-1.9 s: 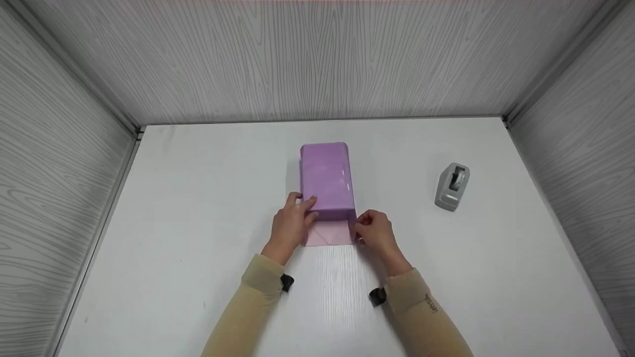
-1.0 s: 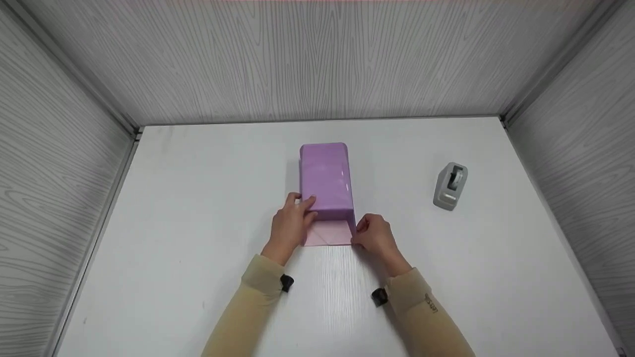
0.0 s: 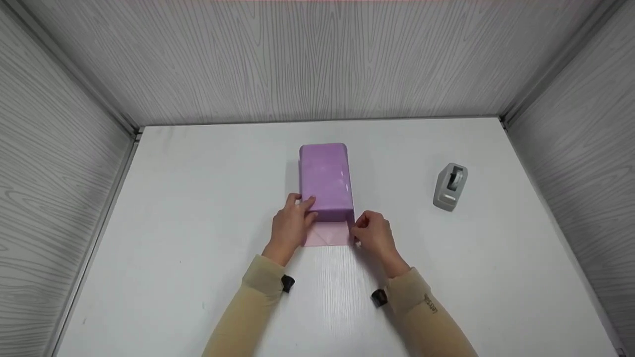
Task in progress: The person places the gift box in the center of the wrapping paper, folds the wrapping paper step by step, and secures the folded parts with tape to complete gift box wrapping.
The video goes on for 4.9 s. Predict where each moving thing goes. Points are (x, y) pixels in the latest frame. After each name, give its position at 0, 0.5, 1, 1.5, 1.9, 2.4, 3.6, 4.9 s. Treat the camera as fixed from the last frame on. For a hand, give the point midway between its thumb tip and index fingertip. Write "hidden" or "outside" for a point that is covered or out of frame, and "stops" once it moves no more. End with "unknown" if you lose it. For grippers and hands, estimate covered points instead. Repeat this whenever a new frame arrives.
right hand: (353, 225) (351, 226) (351, 222) (349, 222) (350, 222) (340, 222) (335, 236) (333, 243)

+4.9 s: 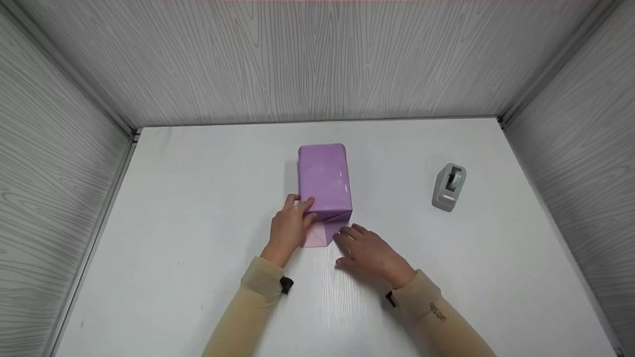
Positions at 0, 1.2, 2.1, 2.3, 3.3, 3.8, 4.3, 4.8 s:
left hand: (312, 200) (312, 200) (311, 200) (311, 200) (310, 202) (295, 212) stops
right hand: (332, 244) (343, 211) (336, 204) (340, 204) (337, 202) stops

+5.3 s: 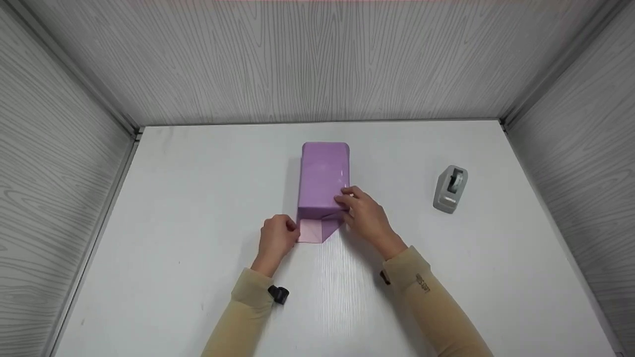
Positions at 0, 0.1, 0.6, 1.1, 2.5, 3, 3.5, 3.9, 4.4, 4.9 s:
left hand: (292, 226) (292, 227) (293, 224) (300, 222) (312, 232) (317, 236) (316, 236) (314, 236) (320, 243) (328, 253)

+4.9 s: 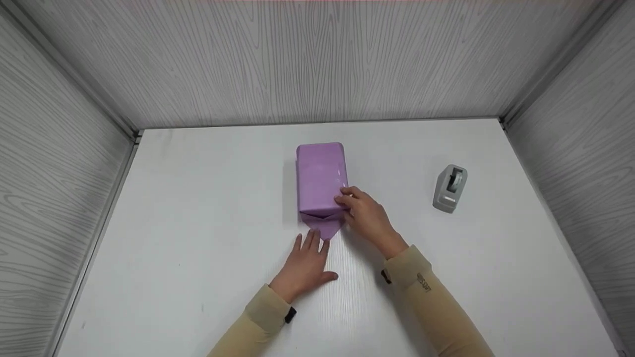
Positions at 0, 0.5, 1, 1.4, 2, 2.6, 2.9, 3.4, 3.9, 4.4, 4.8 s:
left hand: (328, 254) (332, 257) (317, 237) (322, 237) (323, 233) (325, 227) (325, 225) (320, 217) (319, 205) stops

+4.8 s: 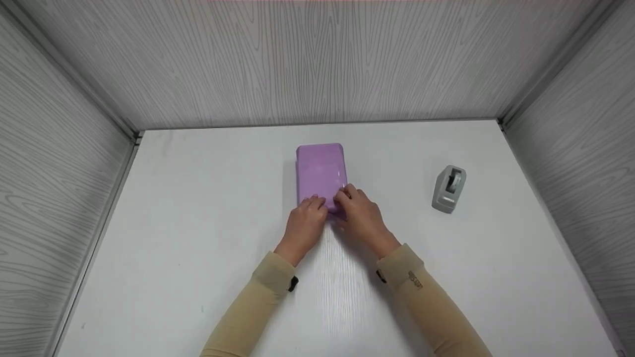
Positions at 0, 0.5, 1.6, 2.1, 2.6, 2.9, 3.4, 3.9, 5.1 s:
right hand: (331, 204) (326, 203) (327, 206) (327, 205) (327, 205) (328, 204) (345, 199) (392, 199) (448, 193)

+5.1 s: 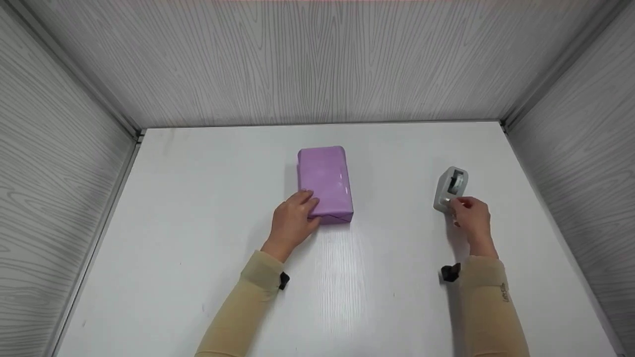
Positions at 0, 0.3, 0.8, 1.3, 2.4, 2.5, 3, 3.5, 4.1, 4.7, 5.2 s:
right hand: (449, 194) (450, 193) (451, 192) (452, 193) (446, 205) (445, 207) (446, 208) (446, 206) (449, 208) (447, 207) (445, 211)

